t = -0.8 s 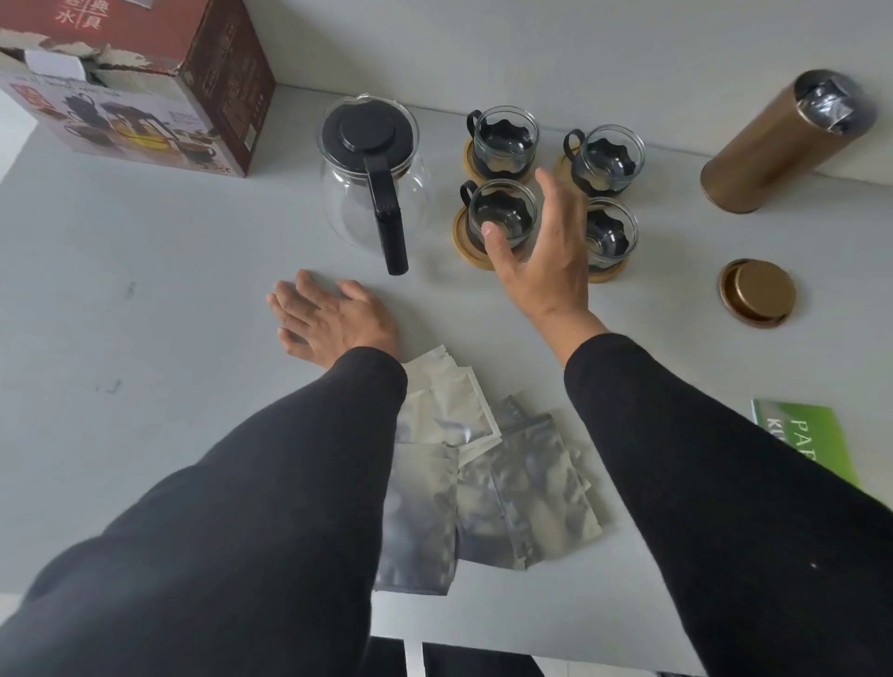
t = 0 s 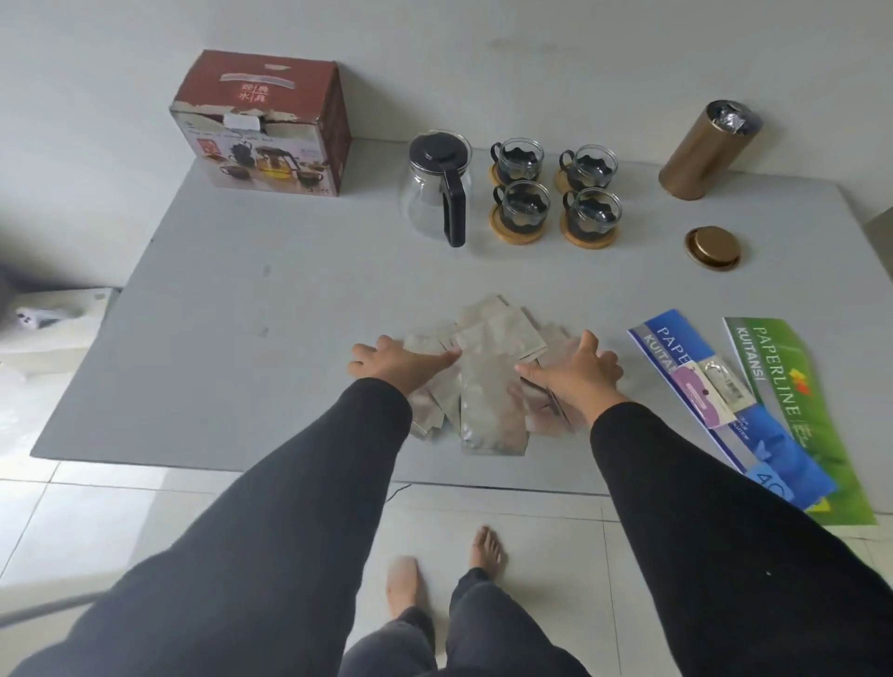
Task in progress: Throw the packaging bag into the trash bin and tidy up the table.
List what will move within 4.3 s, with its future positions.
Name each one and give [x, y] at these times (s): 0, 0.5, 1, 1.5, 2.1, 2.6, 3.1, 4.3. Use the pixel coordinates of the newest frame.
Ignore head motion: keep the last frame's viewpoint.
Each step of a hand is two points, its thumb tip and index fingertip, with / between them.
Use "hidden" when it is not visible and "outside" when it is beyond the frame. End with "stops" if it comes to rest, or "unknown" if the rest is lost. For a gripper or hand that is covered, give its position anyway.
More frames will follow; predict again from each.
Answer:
silver foil packaging bags: [488, 374] [480, 364] [480, 367] [480, 372] [482, 379] [482, 383] [642, 368] outside
left hand: [458, 348]/[389, 347] [492, 373]/[447, 355] [462, 295]/[420, 279] [481, 339]/[445, 298] [477, 362]/[460, 356] [484, 362]/[472, 345] [655, 350]/[640, 318] outside
right hand: [516, 368]/[583, 333] [482, 380]/[542, 350] [483, 385]/[539, 349] [481, 381]/[540, 354] [483, 373]/[532, 357] [483, 377]/[511, 366] [657, 363]/[700, 348] outside

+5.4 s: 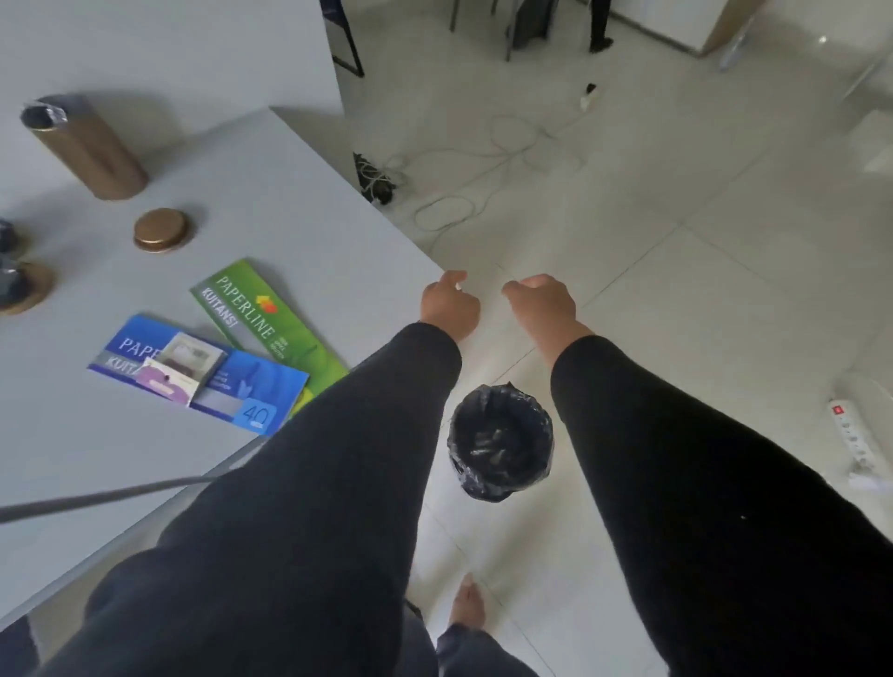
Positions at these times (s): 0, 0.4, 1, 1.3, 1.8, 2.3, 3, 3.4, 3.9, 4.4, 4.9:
blue receipt book with small packet: [199, 374] [199, 374] [203, 381] [215, 375] [283, 348] [284, 343] [264, 240] [247, 189] [234, 195] [231, 195] [212, 177]
green receipt book: [272, 329] [272, 329] [272, 329] [272, 329] [276, 338] [280, 347] hidden hidden hidden hidden hidden
left hand: [460, 296]/[462, 268] [201, 332]/[190, 328] [156, 356]/[156, 378] [149, 350]/[173, 372] [238, 318]/[238, 338] [235, 317]/[237, 331] [223, 203]/[221, 222] [208, 161]/[208, 175] [192, 163]/[188, 182] [183, 163]/[177, 174] [146, 158]/[148, 167]
right hand: [508, 287]/[514, 286] [289, 303]/[311, 319] [157, 363]/[198, 352] [158, 358]/[209, 337] [242, 325]/[278, 313] [255, 317]/[279, 309] [228, 205]/[254, 206] [216, 159]/[237, 161] [203, 167]/[226, 174] [207, 167]/[229, 169] [189, 130]/[217, 130]

